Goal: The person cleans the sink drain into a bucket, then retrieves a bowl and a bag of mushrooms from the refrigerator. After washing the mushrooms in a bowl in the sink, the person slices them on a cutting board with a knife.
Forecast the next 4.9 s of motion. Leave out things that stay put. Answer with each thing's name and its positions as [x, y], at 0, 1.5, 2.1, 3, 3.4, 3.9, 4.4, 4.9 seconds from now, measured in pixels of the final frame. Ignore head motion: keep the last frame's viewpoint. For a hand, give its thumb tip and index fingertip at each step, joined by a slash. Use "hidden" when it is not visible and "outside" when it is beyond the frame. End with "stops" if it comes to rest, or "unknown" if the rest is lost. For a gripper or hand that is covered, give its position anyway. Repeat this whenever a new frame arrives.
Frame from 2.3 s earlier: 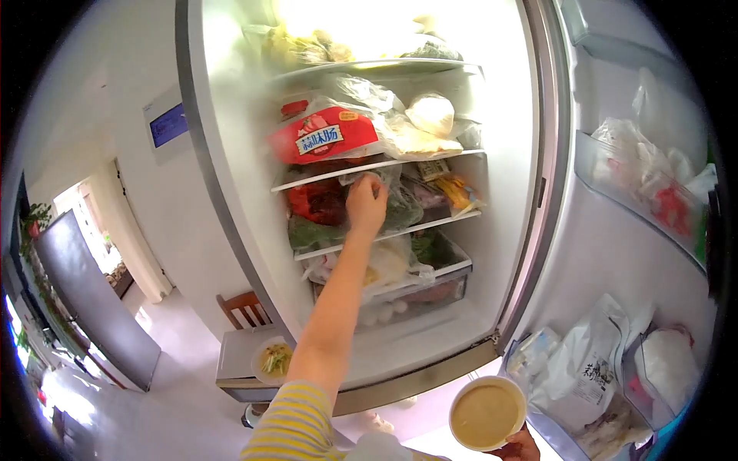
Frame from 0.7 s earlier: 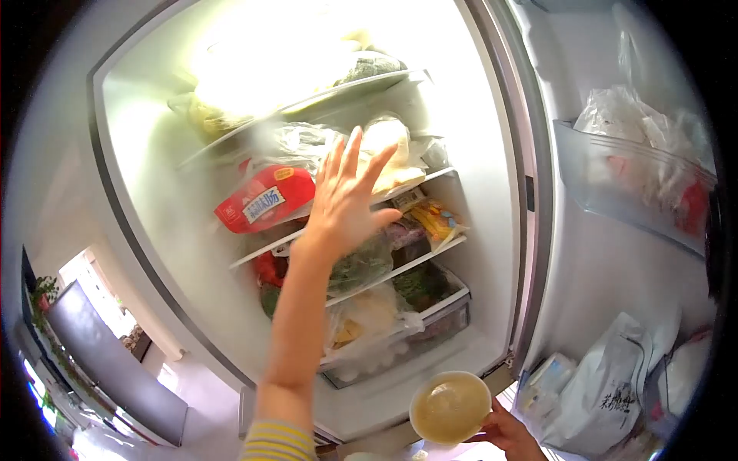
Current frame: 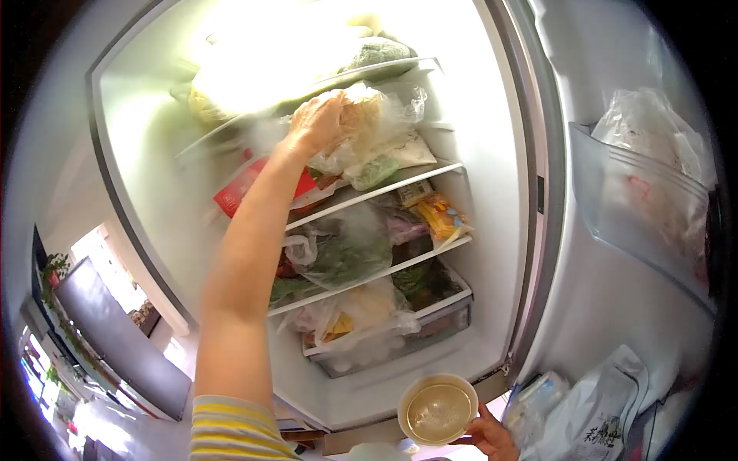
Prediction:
white bowl of broth: [438, 409] [443, 405] [444, 404] [449, 395] [451, 394] [453, 394] [457, 392] [458, 388]
clear bag of flat yellow food: [360, 124] [358, 132] [354, 170] stops
bag of white buns: hidden [370, 104] [390, 133] stops
left hand: [350, 122]/[346, 101] [349, 131]/[355, 119] [316, 130]/[319, 129] [346, 160]/[345, 154] [339, 155]/[341, 150] [342, 147]/[335, 149] [345, 152]/[342, 151] [301, 111]/[308, 111]
right hand: [467, 428]/[467, 400] [472, 426]/[472, 404] [470, 421]/[473, 397] [472, 419]/[482, 394] [474, 417]/[484, 393] [476, 413]/[486, 391] [480, 410]/[488, 392] [481, 407]/[488, 391]

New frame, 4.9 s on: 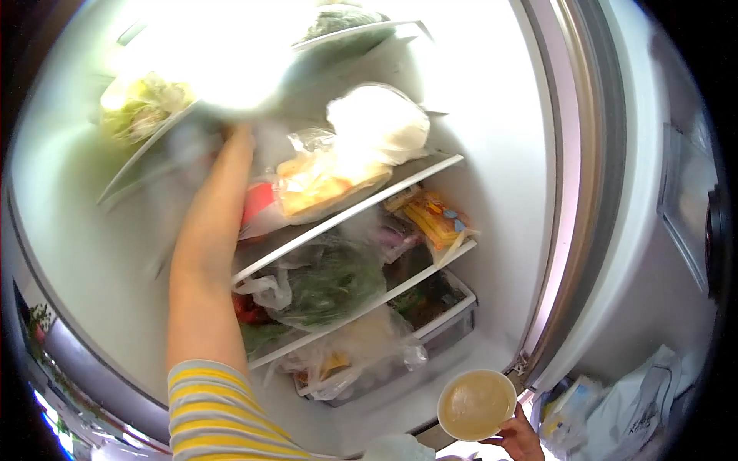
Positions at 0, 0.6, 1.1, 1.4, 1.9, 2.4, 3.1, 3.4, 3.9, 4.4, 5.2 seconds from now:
white bowl of broth: [476, 406] [476, 406] [475, 409] [473, 415] [467, 434] [461, 442] [471, 445] [476, 456] outside hidden hidden
clear plastic mushroom bag: hidden hidden hidden [238, 140] [244, 138] [190, 169] [359, 156] [300, 150] outside outside outside
refrigerator door: [663, 288] [663, 288] [663, 288] [663, 288] [663, 288] [663, 288] [663, 288] [663, 288] [663, 288] [652, 347] [570, 392]
left hand: [252, 112]/[260, 110] [256, 129]/[250, 132] [267, 157]/[259, 151] [232, 139]/[222, 138] [206, 142]/[205, 139] [130, 142]/[120, 140] [383, 132]/[389, 120] [334, 74]/[333, 60] outside unknown
right hand: [505, 423]/[508, 402] [502, 426]/[506, 397] [502, 430]/[505, 400] [501, 434]/[503, 402] [497, 446]/[496, 423] [493, 458]/[495, 430] outside/[502, 434] outside/[507, 449] outside unknown

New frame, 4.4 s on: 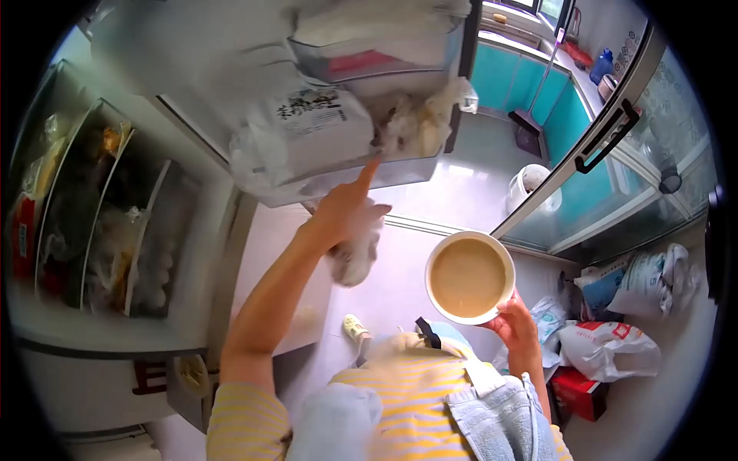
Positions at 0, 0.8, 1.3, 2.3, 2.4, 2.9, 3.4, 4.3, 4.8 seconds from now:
white bowl of broth: [469, 278] [612, 347] [585, 395] [463, 80] [460, 57] [443, 22] [441, 16] [414, 10] [406, 13]
clear plastic mushroom bag: [353, 254] [318, 319] [306, 329] [290, 340] [265, 317] [273, 291] [378, 81] [391, 18] [400, 7]
refrigerator door: [306, 75] [283, 159] [164, 230] [164, 230] [164, 230] [164, 230] hidden hidden hidden
left hand: [380, 211]/[368, 172] [318, 289]/[299, 266] [267, 369]/[253, 360] [222, 308]/[212, 308] [220, 299]/[211, 300] [273, 262]/[266, 267] [377, 80]/[370, 80] [390, 19]/[388, 18] [399, 6]/[398, 6]
right hand: [500, 305]/[493, 273] [635, 378]/[619, 323] [608, 458]/[611, 370] [535, 103]/[493, 94] [528, 79]/[487, 67] [474, 19]/[467, 34] [459, 18]/[453, 20] [422, 12]/[422, 13] [414, 15]/[414, 17]

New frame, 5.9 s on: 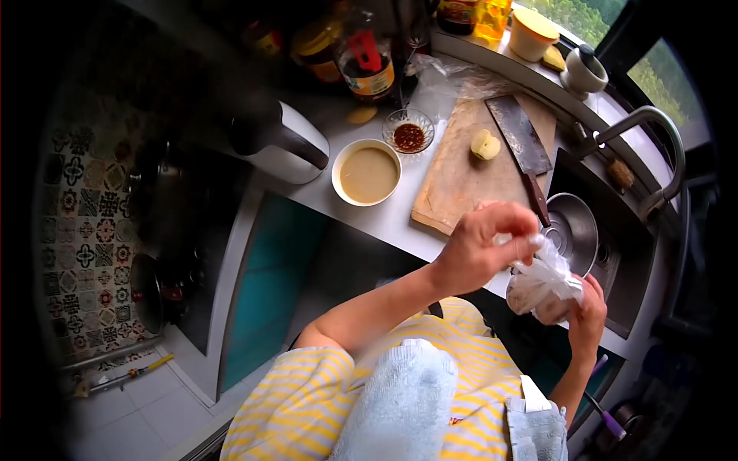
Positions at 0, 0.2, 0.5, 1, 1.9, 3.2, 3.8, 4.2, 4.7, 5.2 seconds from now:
clear plastic mushroom bag: [542, 286] [533, 284] [505, 279] [511, 270] [508, 211] [494, 217] [483, 199] [478, 209] [476, 220] [584, 258]
left hand: [527, 245]/[529, 237] [468, 184]/[471, 177] [468, 216]/[476, 197] [510, 235]/[501, 222] [486, 182]/[484, 166] [434, 191]/[443, 193] [444, 158]/[459, 166] [438, 178]/[436, 179] [459, 189]/[465, 191] [568, 222]/[583, 237]
right hand: [571, 294]/[570, 279] [576, 301]/[574, 285] [551, 275]/[553, 255] [549, 290]/[553, 282] [549, 235]/[561, 217] [549, 241]/[559, 217] [514, 231]/[515, 221] [513, 242]/[530, 206] [505, 232]/[507, 212] [608, 275]/[602, 262]

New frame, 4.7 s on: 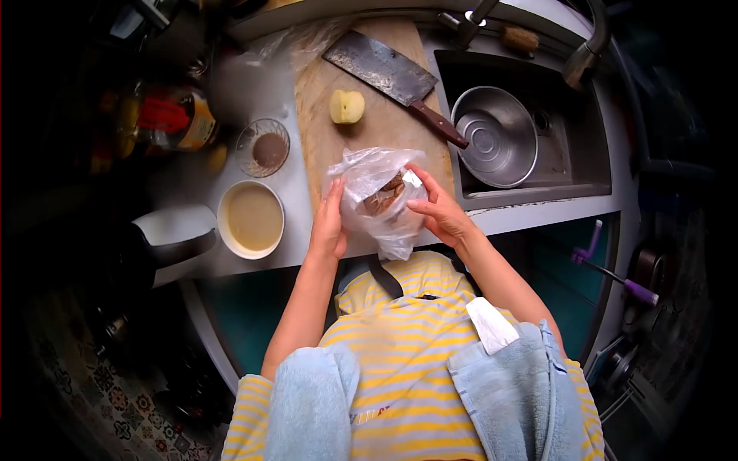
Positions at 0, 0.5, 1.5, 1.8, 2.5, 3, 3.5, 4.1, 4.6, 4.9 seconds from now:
clear plastic mushroom bag: [378, 201] [519, 165] [509, 142] [518, 134] [490, 170] [484, 185] [518, 200] [532, 165] [533, 177] [541, 161]
shiitake mushroom: hidden hidden hidden hidden [468, 143] [461, 141] [460, 128] stops
shiitake mushroom: hidden hidden hidden hidden hidden hidden hidden [543, 151] [533, 136] [522, 118]
left hand: [340, 180]/[352, 173] [486, 136]/[513, 141] [464, 134]/[471, 131] [480, 117]/[482, 113] [478, 139]/[489, 137] [482, 138]/[499, 140] [513, 172]/[508, 173] [526, 146]/[515, 144] [515, 151]/[523, 149] [511, 155]/[508, 153]
right hand: [413, 202]/[408, 167] [563, 170]/[549, 153] [553, 135]/[547, 131] [549, 139]/[538, 135] [537, 193]/[527, 186] [511, 178]/[502, 169] [536, 174]/[526, 163] [557, 165]/[551, 158] [540, 151]/[531, 149] [563, 137]/[553, 126]

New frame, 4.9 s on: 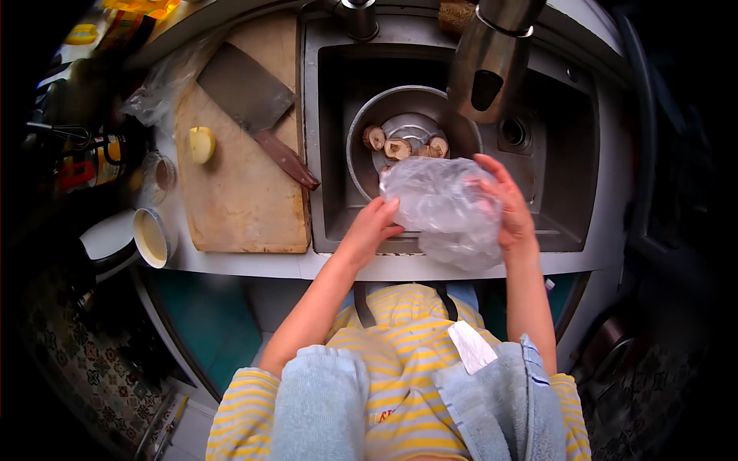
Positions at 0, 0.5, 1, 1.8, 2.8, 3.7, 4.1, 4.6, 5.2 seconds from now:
clear plastic mushroom bag: [447, 207] [629, 19] outside hidden hidden hidden hidden hidden hidden
peeled apple piece: [202, 144] [203, 138] [173, 145] [161, 103] [167, 96] stops
cleaver with wooden handle: [250, 96] [250, 96] [250, 96] [234, 68] [268, 57] stops
shiitake mushroom: [438, 146] hidden hidden hidden hidden [428, 149] [436, 147] [433, 167] [442, 148]
left hand: [390, 197]/[399, 190] [219, 136]/[185, 114] [189, 143]/[160, 132] [169, 105]/[152, 103] [313, 9]/outside [436, 132]/[429, 133] [441, 140]/[440, 126] [438, 145]/[439, 144] [439, 148]/[437, 143]

